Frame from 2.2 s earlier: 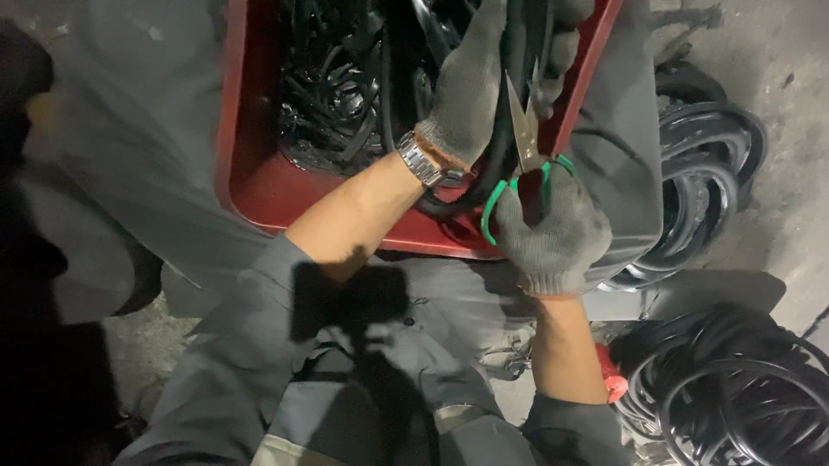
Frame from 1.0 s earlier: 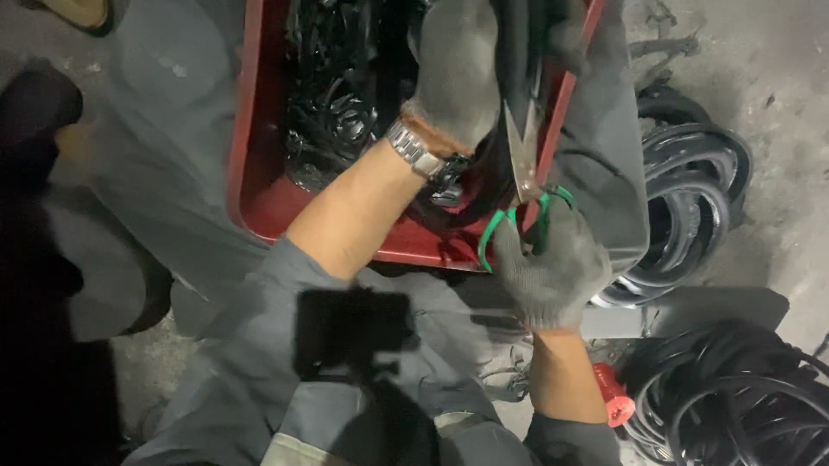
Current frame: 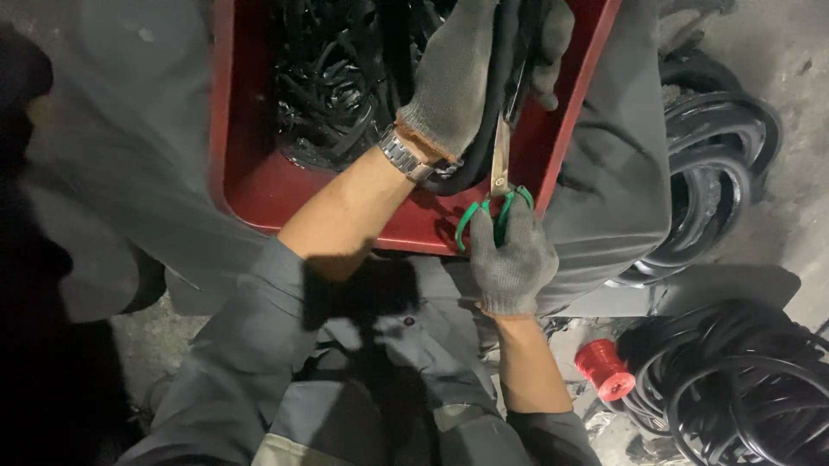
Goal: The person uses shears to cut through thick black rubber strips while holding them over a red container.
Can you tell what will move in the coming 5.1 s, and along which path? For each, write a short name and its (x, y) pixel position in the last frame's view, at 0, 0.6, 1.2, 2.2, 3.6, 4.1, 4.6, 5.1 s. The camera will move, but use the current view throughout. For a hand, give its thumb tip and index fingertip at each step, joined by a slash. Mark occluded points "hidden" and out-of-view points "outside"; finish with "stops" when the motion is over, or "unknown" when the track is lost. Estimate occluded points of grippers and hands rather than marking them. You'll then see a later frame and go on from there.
green-handled shears: (499, 189) (495, 184) (502, 171) (504, 175) (525, 116) (540, 80) (541, 60) (515, 187)
thick black rubber ring: (504, 67) (496, 75) (496, 78) (497, 78) (501, 67) (505, 58) (504, 46) (503, 43)
left hand: (489, 12)/(522, 12) (470, 8)/(521, 36) (482, 3)/(536, 37) outside/(538, 31) outside/(534, 50) outside/(546, 30) outside/(545, 9) outside
right hand: (477, 209)/(508, 192) (471, 204)/(503, 193) (483, 192)/(515, 176) (484, 196)/(514, 181) (507, 145)/(529, 130) (528, 115)/(556, 93) (526, 94)/(549, 81) (498, 214)/(520, 188)

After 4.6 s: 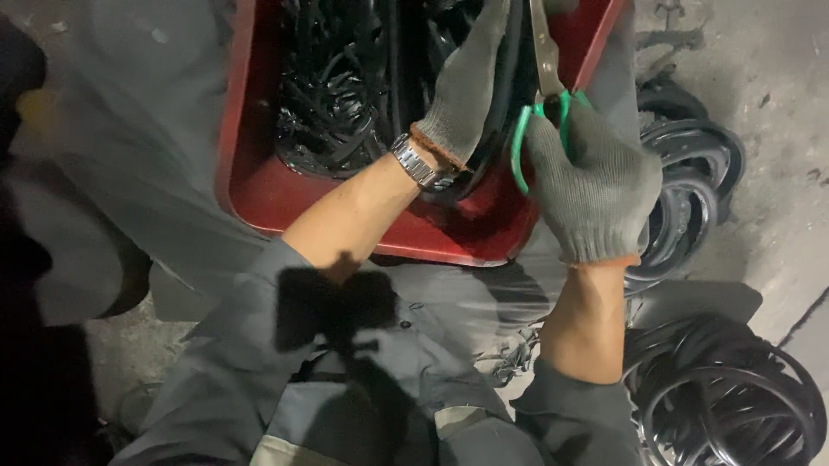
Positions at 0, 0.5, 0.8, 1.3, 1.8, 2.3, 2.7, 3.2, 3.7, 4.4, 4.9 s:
green-handled shears: (549, 85) (522, 199) (513, 198) (493, 191) (492, 191) (498, 180) (506, 164) (531, 132) (557, 89) (529, 114) (540, 212)
thick black rubber ring: (513, 71) (509, 68) (524, 62) (495, 81) (489, 86) (491, 86) (494, 85) (508, 84) (517, 79) (487, 79) (538, 52)
left hand: (497, 10)/(549, 40) outside outside/(509, 9) outside/(526, 33) (480, 27)/(491, 43) (476, 22)/(508, 44) (489, 21)/(511, 45) outside/(543, 45) (505, 22)/(549, 41) outside outside
right hand: (536, 115)/(555, 103) (506, 224)/(526, 200) (491, 226)/(523, 203) (475, 214)/(508, 194) (475, 213)/(506, 193) (478, 201)/(515, 181) (486, 186)/(524, 166) (509, 155)/(536, 140) (544, 120)/(574, 88) (535, 143)/(535, 136) (531, 238)/(546, 205)

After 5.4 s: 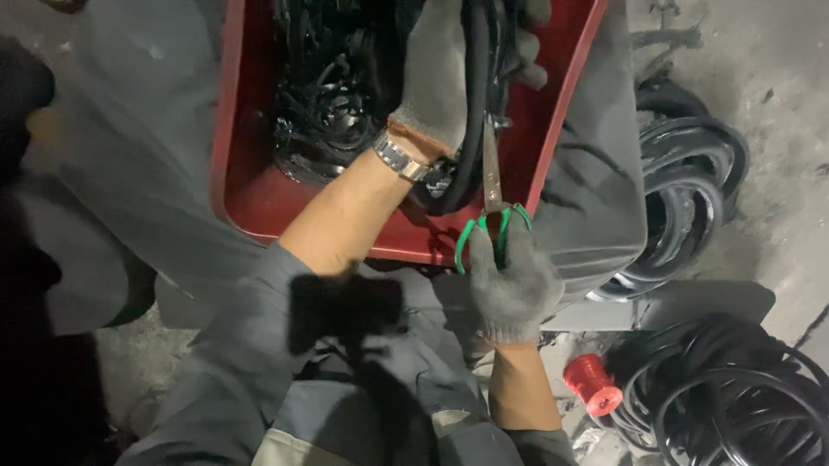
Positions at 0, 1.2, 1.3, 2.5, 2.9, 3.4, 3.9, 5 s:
green-handled shears: (494, 202) (491, 180) (491, 177) (498, 180) (498, 167) (508, 138) (514, 91) outside
thick black rubber ring: (483, 78) (473, 85) (472, 85) (476, 82) (477, 81) (481, 82) (488, 79) (512, 47)
left hand: outside outside/(505, 28) outside/(502, 27) (450, 7)/(481, 34) (451, 10)/(486, 52) (457, 15)/(493, 62) (469, 17)/(509, 31) outside/(530, 32)
right hand: (475, 228)/(509, 206) (474, 204)/(502, 190) (475, 201)/(504, 185) (479, 206)/(517, 184) (478, 193)/(519, 171) (486, 167)/(526, 145) (502, 123)/(531, 100) unknown

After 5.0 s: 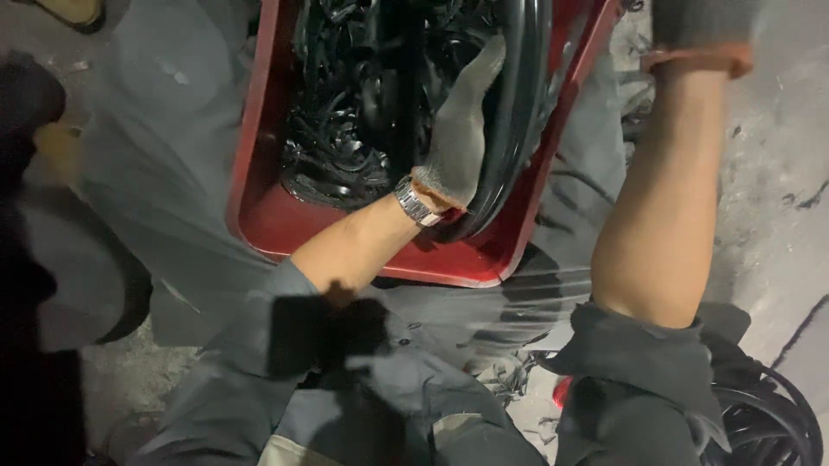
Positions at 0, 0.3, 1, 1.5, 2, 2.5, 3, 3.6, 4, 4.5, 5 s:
green-handled shears: (567, 40) (579, 19) (537, 147) (533, 213) (508, 204) (479, 232) (482, 224) (492, 214) (501, 202) (493, 237) (490, 222)
thick black rubber ring: (518, 91) (498, 95) (506, 108) (509, 101) (487, 110) (473, 124) stops
left hand: (487, 49)/(533, 78) (471, 38)/(517, 73) (467, 77)/(467, 23) (467, 15)/outside (452, 35)/(488, 63) (451, 53)/(472, 72) (451, 68)/(468, 89) (454, 68)/(468, 91) (467, 79)/(481, 87) (444, 52)/(497, 90) (450, 74)/(476, 85)

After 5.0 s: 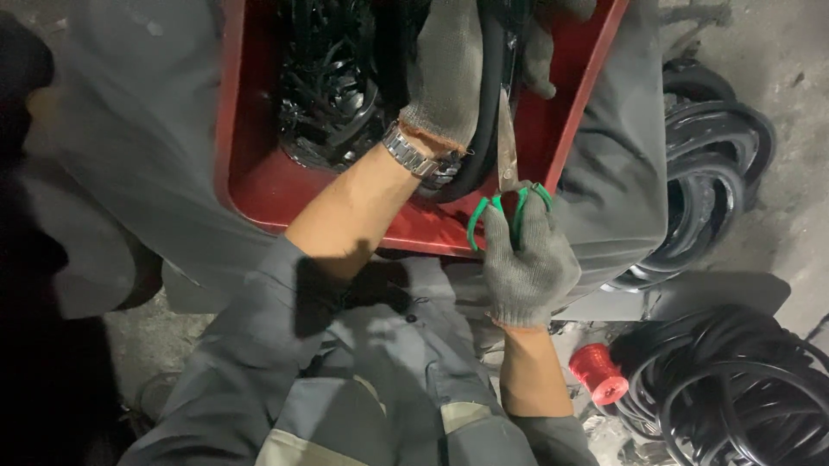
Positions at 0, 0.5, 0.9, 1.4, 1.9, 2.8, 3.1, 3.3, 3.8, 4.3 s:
green-handled shears: (508, 183) (514, 169) (522, 155) (521, 148) (561, 109) (528, 168) (531, 154) (534, 153) (541, 159) (547, 149)
thick black rubber ring: (496, 71) (497, 71) (502, 71) (499, 68) (531, 68) stops
left hand: (466, 2)/(497, 17) outside/(510, 14) outside/(534, 15) outside/(531, 28) (510, 4)/(575, 18) outside/(572, 0) outside/(577, 3) outside/(580, 14) outside/(564, 31) (508, 12)/(556, 53)
right hand: (487, 207)/(527, 186) (492, 195)/(535, 174) (500, 186)/(544, 164) (499, 177)/(539, 157) (551, 148)/(586, 118) (508, 195)/(550, 173) (510, 181)/(553, 157) (511, 182)/(553, 158) (523, 186)/(554, 165) (525, 175)/(558, 158)

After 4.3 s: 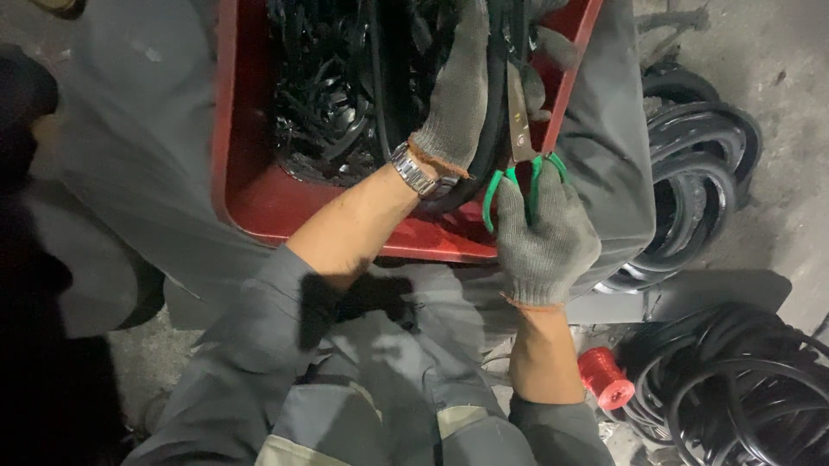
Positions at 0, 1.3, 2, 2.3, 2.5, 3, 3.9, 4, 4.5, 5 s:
green-handled shears: (522, 150) (529, 190) (491, 193) (486, 193) (485, 192) (486, 184) (493, 161) (491, 157) (497, 135) (590, 84)
thick black rubber ring: (499, 78) (491, 75) (467, 72) (464, 76) (465, 78) (466, 77) (468, 76) (468, 75) (473, 73) (490, 69)
left hand: (475, 25)/(526, 60) outside/(488, 2) outside/(475, 11) outside/(479, 15) (431, 5)/(477, 25) (435, 14)/(463, 32) (430, 8)/(475, 38) (435, 8)/(474, 44) (445, 3)/(488, 45) outside/(519, 14)
right hand: (504, 176)/(533, 158) (526, 220)/(514, 200) (479, 223)/(504, 196) (475, 220)/(500, 197) (468, 216)/(502, 194) (469, 210)/(503, 191) (474, 188)/(509, 170) (474, 185)/(511, 165) (477, 167)/(516, 146) (592, 120)/(557, 96)

